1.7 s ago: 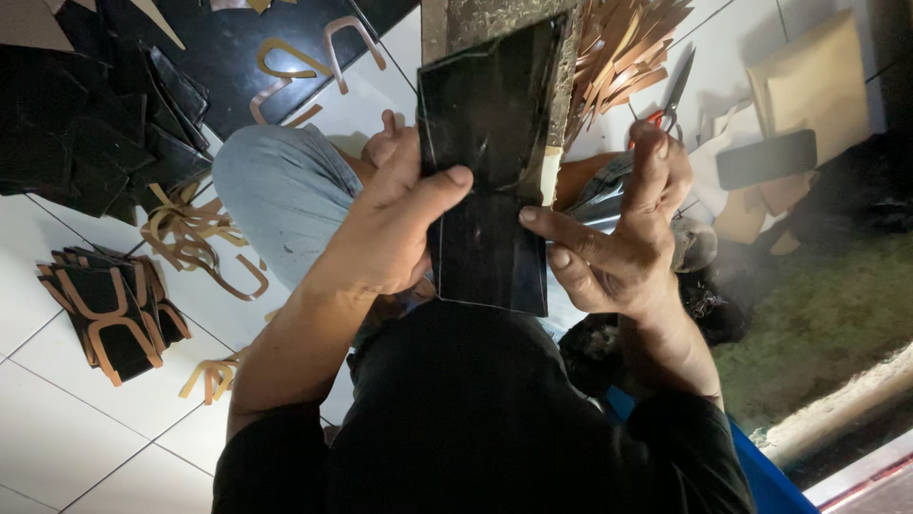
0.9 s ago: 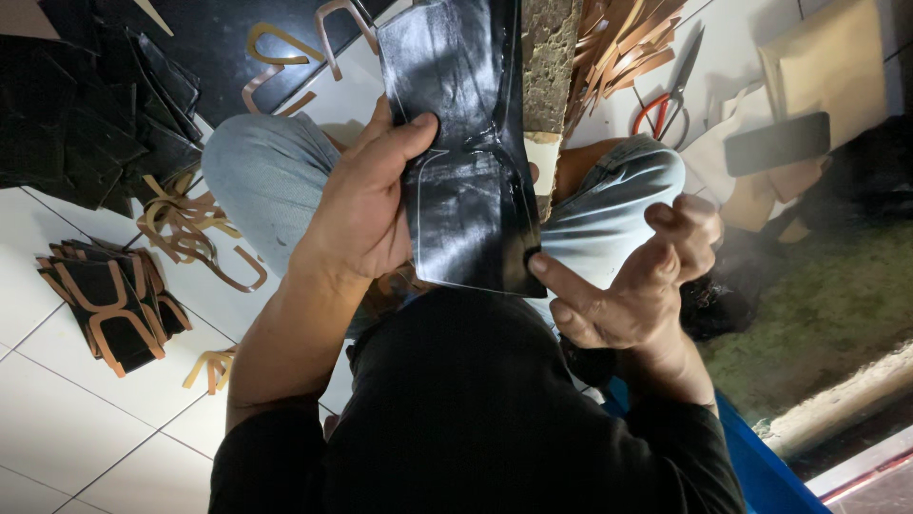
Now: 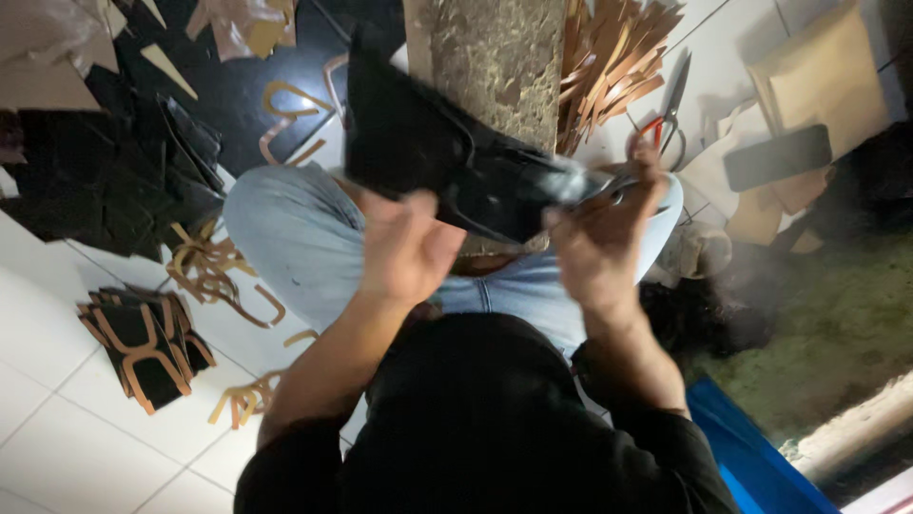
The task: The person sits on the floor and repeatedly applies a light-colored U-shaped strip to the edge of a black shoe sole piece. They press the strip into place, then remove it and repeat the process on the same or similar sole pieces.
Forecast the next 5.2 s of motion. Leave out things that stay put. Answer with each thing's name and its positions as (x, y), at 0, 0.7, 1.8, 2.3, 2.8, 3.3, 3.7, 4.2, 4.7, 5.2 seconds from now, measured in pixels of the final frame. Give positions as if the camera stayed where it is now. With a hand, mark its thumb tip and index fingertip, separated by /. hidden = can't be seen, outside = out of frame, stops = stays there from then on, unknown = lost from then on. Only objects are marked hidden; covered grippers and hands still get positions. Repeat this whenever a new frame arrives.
black leather panel: (456, 160) (459, 201) (464, 188) (468, 185) (476, 174) (478, 170) (472, 167) (470, 165) (466, 155) (501, 150)
left hand: (403, 203)/(413, 139) (434, 261)/(422, 179) (434, 258)/(423, 145) (440, 262)/(426, 144) (450, 260)/(434, 142) (451, 259)/(438, 148) (448, 250)/(412, 132) (447, 240)/(415, 125) (452, 228)/(421, 124) (380, 216)/(362, 190)
right hand: (570, 231)/(660, 146) outside (551, 132)/(512, 110) (546, 177)/(511, 164) (524, 223)/(500, 197) (516, 238)/(490, 211) (523, 251)/(500, 222) (523, 289)/(509, 252) (535, 303)/(520, 272) (607, 271)/(600, 241)

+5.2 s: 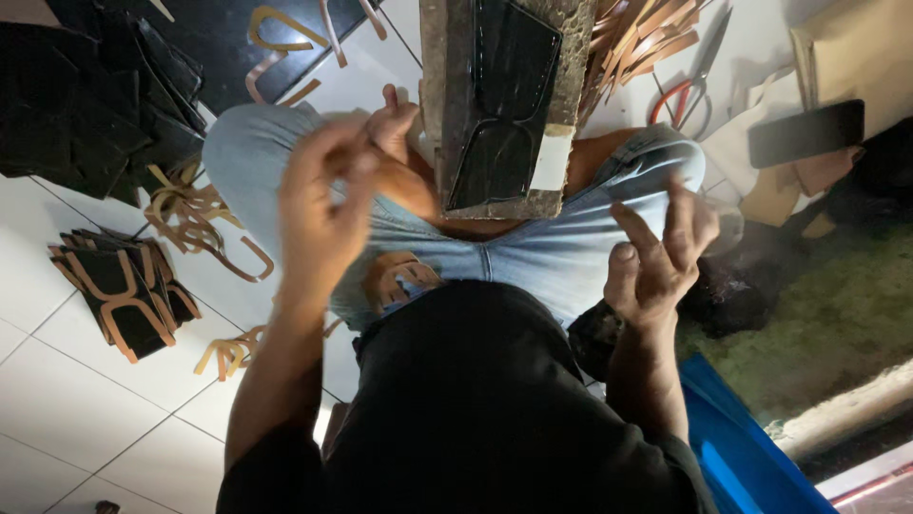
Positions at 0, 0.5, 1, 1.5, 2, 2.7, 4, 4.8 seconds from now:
long tan U-shaped strip: hidden (379, 266) (408, 273) (503, 233) (534, 151) (533, 85) (542, 80) (546, 81)
left hand: (372, 161)/(352, 130) (345, 286)/(333, 276) (412, 282)/(409, 263) (506, 229)/(505, 204) (509, 139)/(519, 121) (501, 88)/(491, 85) (539, 127)/(539, 87) (541, 137)/(560, 80)
right hand: (621, 238)/(616, 206) (528, 246)/(531, 224) (433, 273)/(429, 218) (536, 245)/(653, 188) (593, 154)/(716, 65) (569, 91)/outside (575, 92)/(697, 7) (607, 12)/outside

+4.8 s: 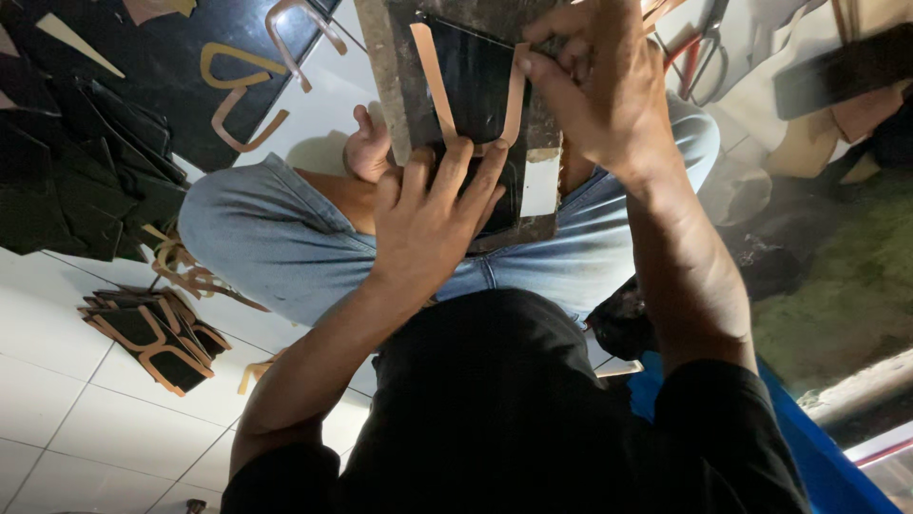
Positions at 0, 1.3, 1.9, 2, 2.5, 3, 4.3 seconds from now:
long tan U-shaped strip: (482, 148) (464, 156) (447, 159) (448, 159) (446, 158) (450, 147) (450, 147)
left hand: (494, 190)/(498, 143) (400, 55)/(365, 18) (403, 41)/(379, 36) (402, 39)/(378, 34) (404, 37)/(382, 38) (418, 119)/(399, 87) (456, 197)/(433, 159)
right hand: (538, 60)/(569, 10) (458, 145)/(487, 70) (438, 154)/(453, 76) (437, 155)/(449, 77) (429, 154)/(428, 83) (480, 137)/(524, 73) (507, 168)/(533, 121)

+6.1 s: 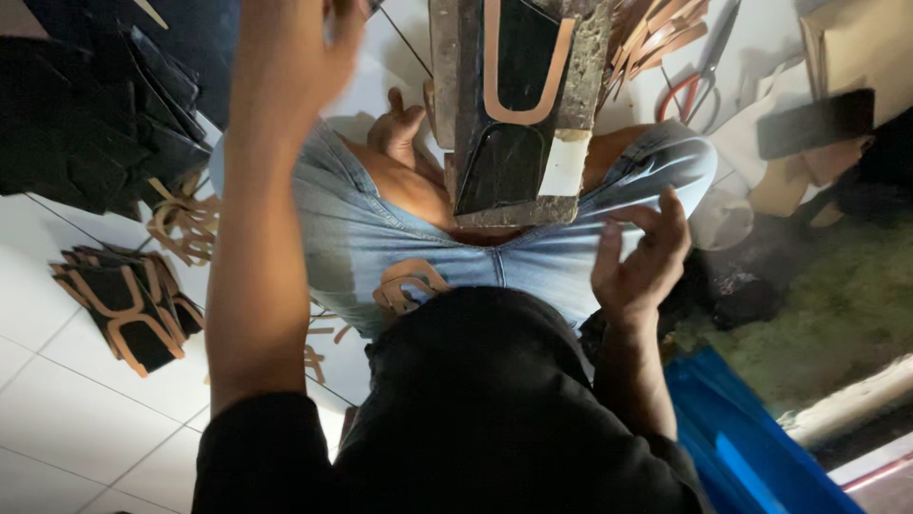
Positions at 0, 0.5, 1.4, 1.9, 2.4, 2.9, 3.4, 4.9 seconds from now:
short tan U-shaped strip: hidden (532, 187) (528, 129) (529, 129) (531, 129) (530, 128) (527, 130) (522, 113)
right hand: (606, 219)/(676, 190) (582, 214)/(643, 149) (573, 132)/(644, 77) (571, 129)/(646, 77) (569, 127)/(649, 72) (582, 133)/(648, 86) (573, 192)/(637, 141) (505, 134)/(543, 66)

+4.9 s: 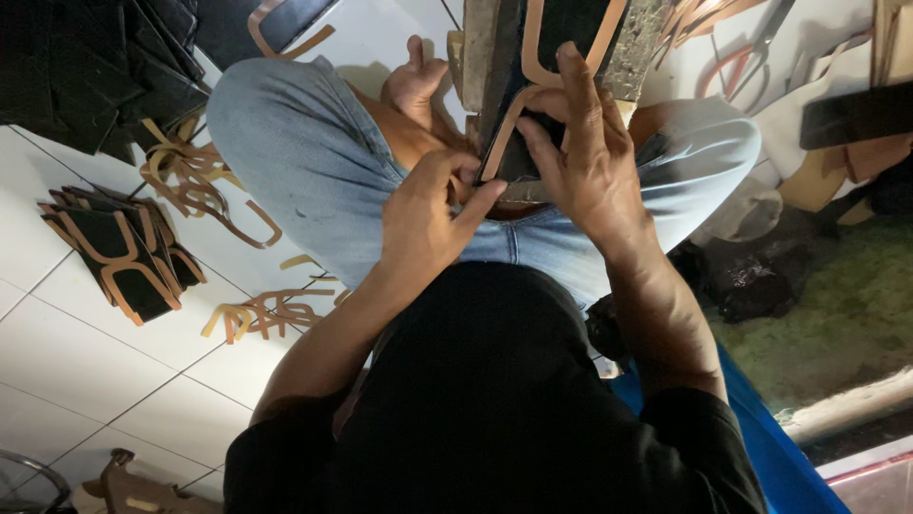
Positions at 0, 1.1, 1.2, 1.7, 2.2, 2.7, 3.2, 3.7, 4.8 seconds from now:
black leather panel: (549, 69) (549, 69) (549, 69) (549, 69) (549, 69) (549, 69) (549, 69) (465, 83) (166, 270)
long tan U-shaped strip: (552, 80) (552, 80) (552, 80) (552, 80) (552, 80) (552, 80) (552, 80) (472, 95) (163, 280)
short tan U-shaped strip: (541, 94) (544, 106) (544, 106) (544, 106) (544, 106) (544, 106) (544, 106) (450, 95) (179, 275)
left hand: (499, 188)/(470, 166) (504, 195)/(504, 153) (503, 204)/(505, 158) (496, 219)/(497, 173) (496, 179)/(477, 146) (567, 163)/(566, 104) (523, 172)/(502, 124) (373, 155)/(367, 128) (385, 234)/(338, 194)
right hand: (523, 121)/(578, 54) (529, 134)/(549, 84) (529, 133)/(547, 84) (536, 139)/(554, 93) (573, 175)/(618, 137) (581, 141)/(619, 94) (639, 160)/(704, 114) (634, 162)/(681, 130) (577, 219)/(639, 194)

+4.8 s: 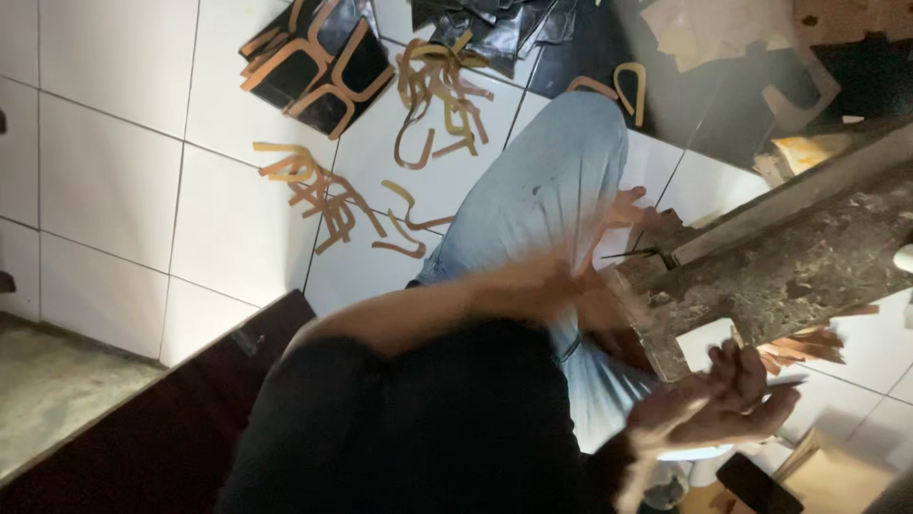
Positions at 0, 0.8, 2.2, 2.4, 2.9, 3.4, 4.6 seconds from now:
black leather panel: hidden hidden (680, 157) (745, 240) (768, 259) (827, 322) (851, 331)
left hand: (591, 255)/(577, 199) (733, 320)/(760, 240) (687, 176)/(692, 138) (758, 250)/(779, 221) (784, 257)/(798, 247) (837, 328)/(855, 317) (866, 333)/(854, 325)
right hand: (744, 377)/(811, 402) (713, 399)/(858, 443) outside outside outside outside (840, 412)/(826, 367)

